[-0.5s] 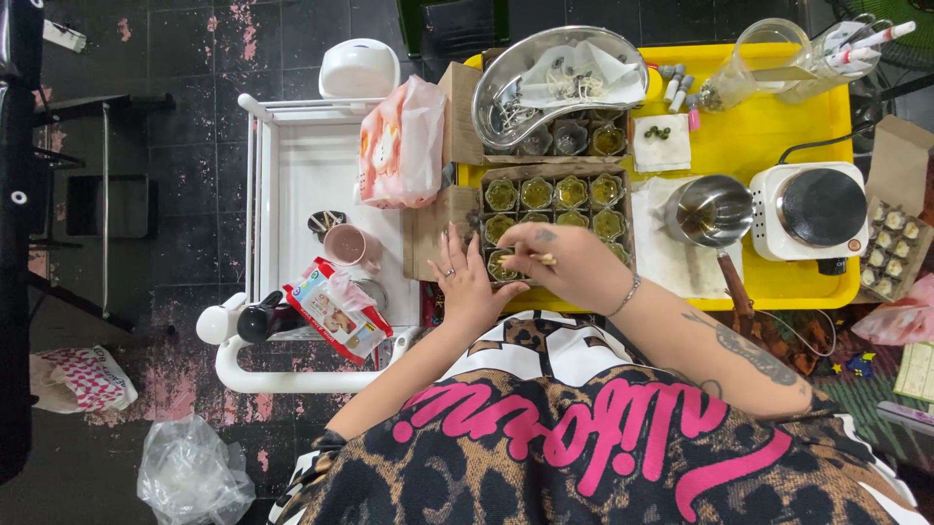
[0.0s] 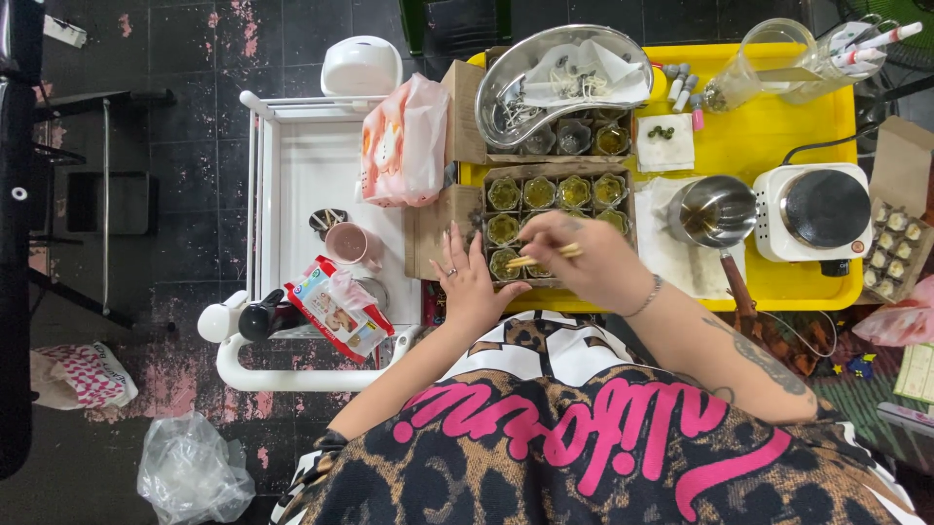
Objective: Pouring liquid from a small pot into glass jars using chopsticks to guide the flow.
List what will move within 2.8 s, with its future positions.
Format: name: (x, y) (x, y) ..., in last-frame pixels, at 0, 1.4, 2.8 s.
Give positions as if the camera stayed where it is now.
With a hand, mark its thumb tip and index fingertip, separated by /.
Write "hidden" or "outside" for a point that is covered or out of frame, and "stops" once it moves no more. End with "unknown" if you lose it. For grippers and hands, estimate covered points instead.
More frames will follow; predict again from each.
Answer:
wooden chopsticks: (543, 257) (529, 227) (524, 190)
right hand: (530, 252)/(526, 233) (511, 229)/(512, 213) (509, 185)/(506, 172)

